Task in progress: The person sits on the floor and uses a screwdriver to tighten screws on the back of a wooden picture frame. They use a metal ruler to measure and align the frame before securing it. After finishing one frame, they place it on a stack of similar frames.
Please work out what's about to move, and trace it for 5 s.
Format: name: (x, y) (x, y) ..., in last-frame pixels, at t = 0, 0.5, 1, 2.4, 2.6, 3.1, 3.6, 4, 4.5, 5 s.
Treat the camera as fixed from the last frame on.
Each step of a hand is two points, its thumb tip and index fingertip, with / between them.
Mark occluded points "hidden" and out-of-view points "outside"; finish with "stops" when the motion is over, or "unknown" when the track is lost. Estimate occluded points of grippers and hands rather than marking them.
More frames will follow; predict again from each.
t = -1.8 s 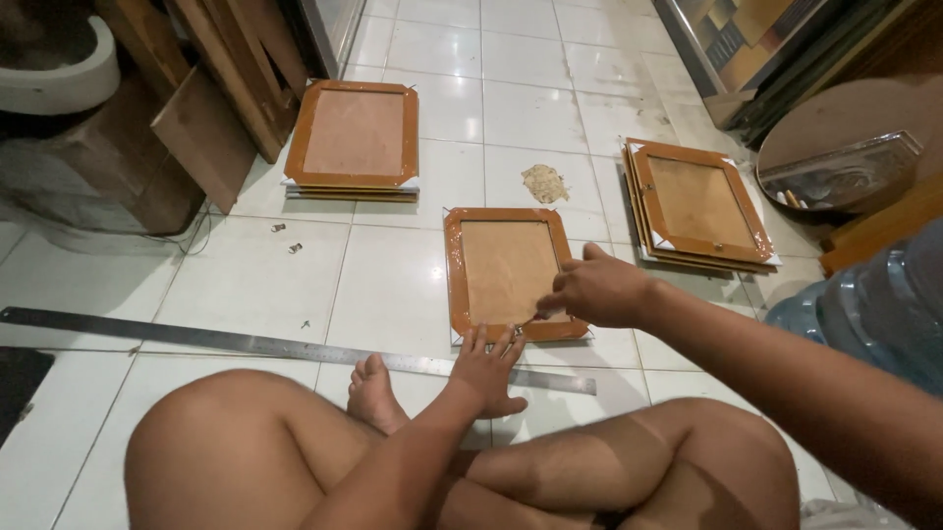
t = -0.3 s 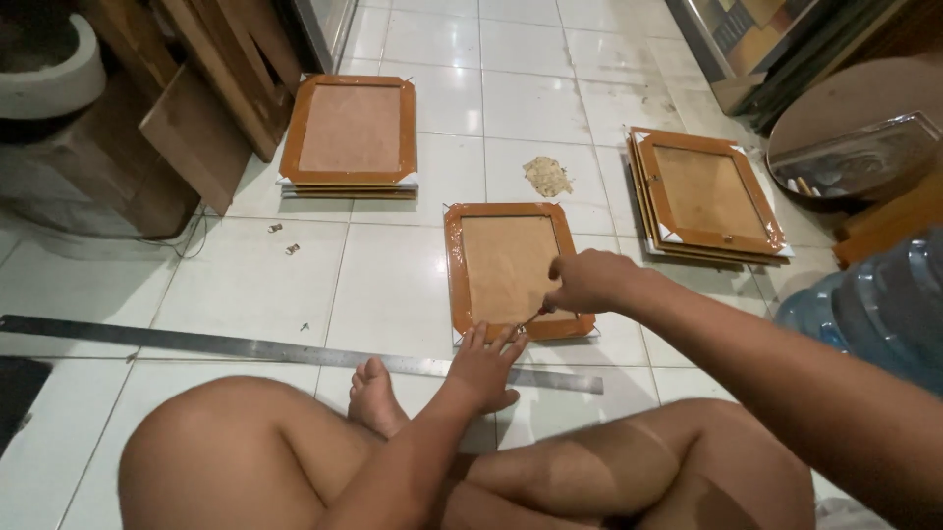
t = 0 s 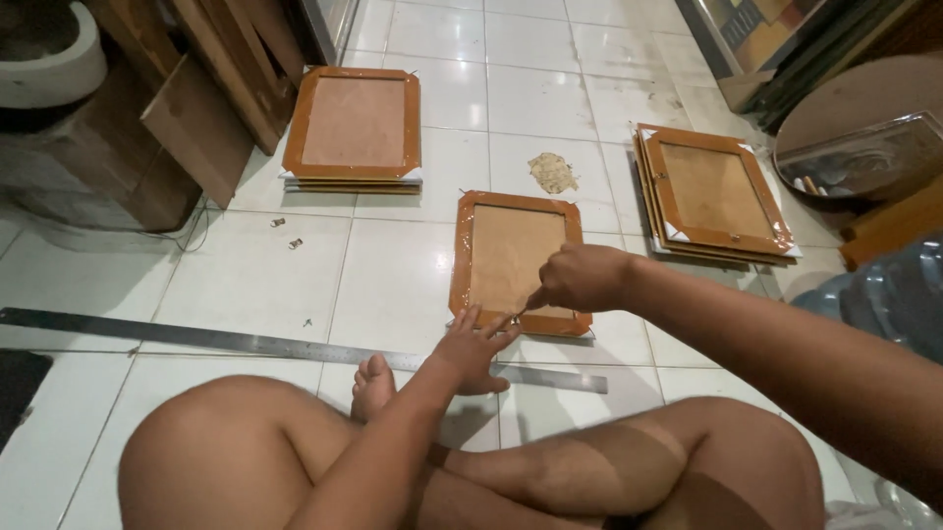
screwdriver with clear and red handle: (530, 305) (536, 302) (539, 305) (537, 303) (545, 301) (552, 299) (547, 306) (554, 301) (545, 303) (554, 297)
right hand: (552, 298)/(533, 305) (539, 299)/(541, 276) (541, 295)/(540, 294) (538, 290)/(541, 293) (547, 294)/(548, 300) (568, 268)/(573, 288) (586, 298)/(548, 306) (575, 271)/(587, 298) (577, 299)/(545, 301) (583, 302)/(554, 271)

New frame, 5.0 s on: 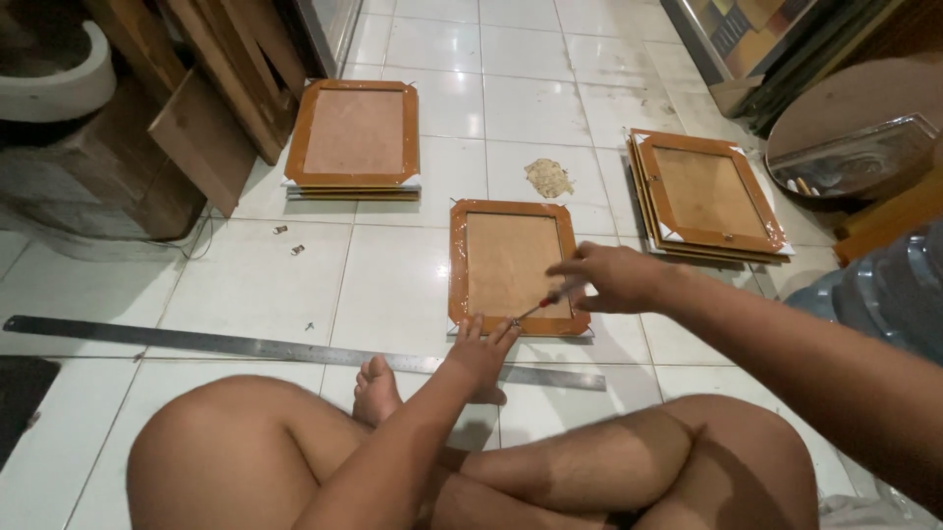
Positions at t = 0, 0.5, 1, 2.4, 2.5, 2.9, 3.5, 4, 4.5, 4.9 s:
screwdriver with clear and red handle: (551, 297) (546, 297) (544, 306) (543, 310) (538, 311) (536, 304) (542, 305) (537, 317) (528, 314) (553, 307)
right hand: (579, 302)/(551, 272) (557, 262)/(566, 275) (574, 302)/(544, 308) (557, 314)/(542, 315) (552, 313)/(534, 315) (528, 296)/(540, 290) (540, 299)/(537, 300) (537, 322)/(539, 333) (525, 316)/(534, 293) (561, 290)/(568, 300)

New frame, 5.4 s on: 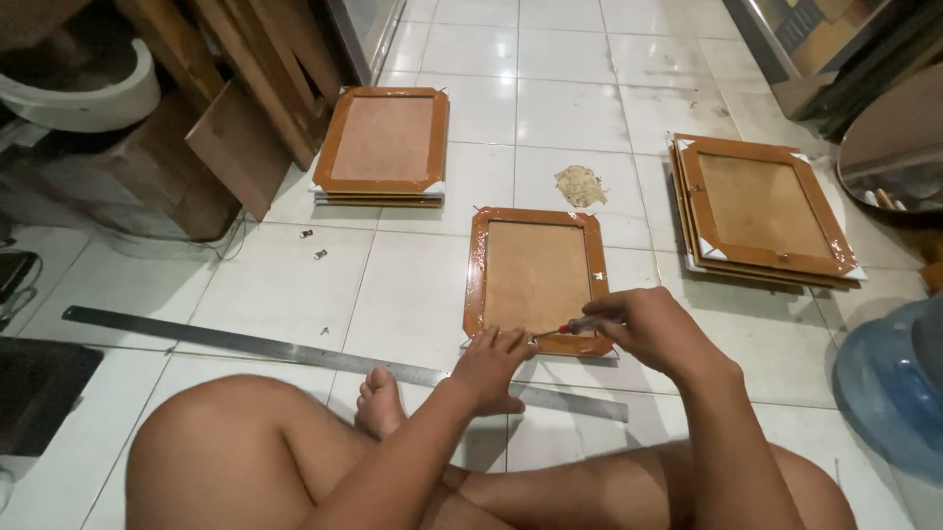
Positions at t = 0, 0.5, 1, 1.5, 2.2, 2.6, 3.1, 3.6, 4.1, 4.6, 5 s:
right hand: (600, 328)/(585, 315) (600, 338)/(585, 307) (600, 299)/(616, 303) (592, 306)/(588, 306) (595, 303)/(592, 319) (604, 337)/(579, 323) (595, 299)/(611, 334) (584, 317)/(586, 317) (615, 342)/(591, 327) (588, 314)/(604, 329) (585, 311)/(598, 324)

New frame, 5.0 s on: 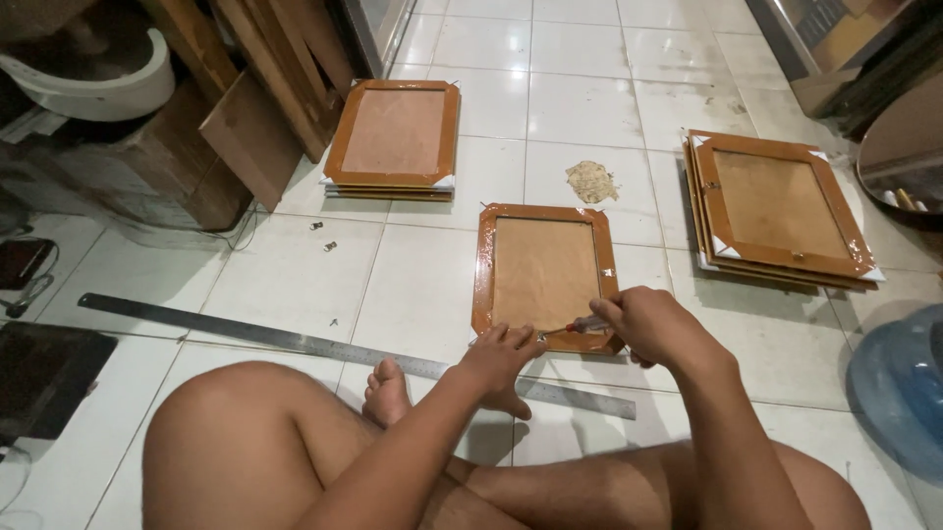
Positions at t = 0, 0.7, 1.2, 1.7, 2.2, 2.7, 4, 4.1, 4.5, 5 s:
right hand: (595, 305)/(608, 319) (599, 293)/(614, 348) (599, 332)/(580, 324) (602, 345)/(587, 313) (599, 315)/(595, 312) (606, 344)/(579, 326) (594, 322)/(584, 328) (590, 296)/(595, 316) (611, 342)/(584, 322) (599, 308)/(607, 318)

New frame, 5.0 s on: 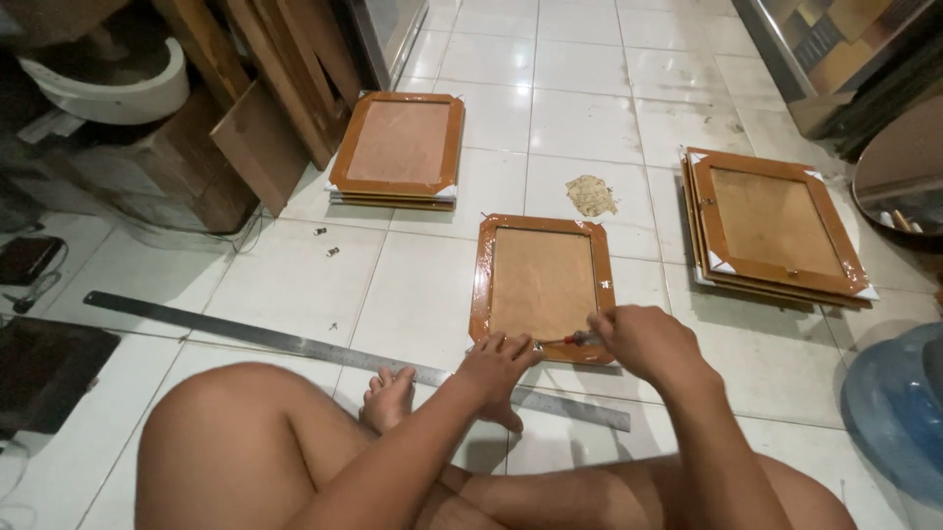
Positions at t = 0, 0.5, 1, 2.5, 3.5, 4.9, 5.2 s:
screwdriver with clear and red handle: (578, 339) (566, 337) (563, 337) (558, 331) (559, 332) (567, 328) (560, 330)
left hand: (519, 430)/(543, 357) (528, 437)/(546, 353) (521, 429)/(543, 353) (541, 416)/(539, 353) (534, 423)/(543, 354) stops
right hand: (596, 317)/(604, 328) (592, 340)/(582, 352) (585, 344)/(563, 338) (551, 321)/(569, 309) (587, 333)/(565, 336) (568, 299)/(582, 326) (585, 330)/(561, 330)

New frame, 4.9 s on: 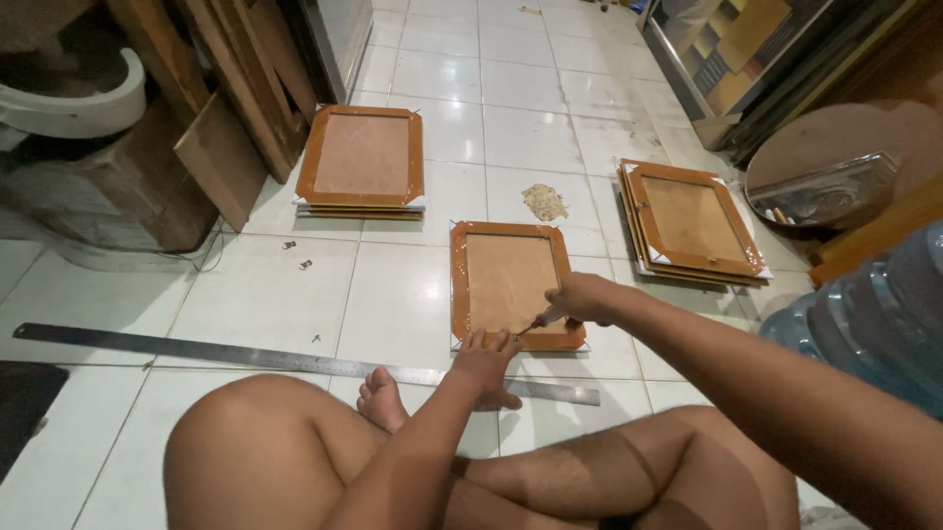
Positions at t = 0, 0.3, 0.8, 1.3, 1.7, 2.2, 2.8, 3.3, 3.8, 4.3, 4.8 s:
right hand: (540, 293)/(552, 316) (561, 317)/(538, 320) (540, 295)/(542, 305) (564, 317)/(542, 325) (532, 296)/(542, 315) (564, 313)/(534, 319) (543, 310)/(547, 314) (562, 315)/(538, 328) (540, 297)/(558, 314) (556, 326)/(540, 328) (538, 299)/(552, 314)

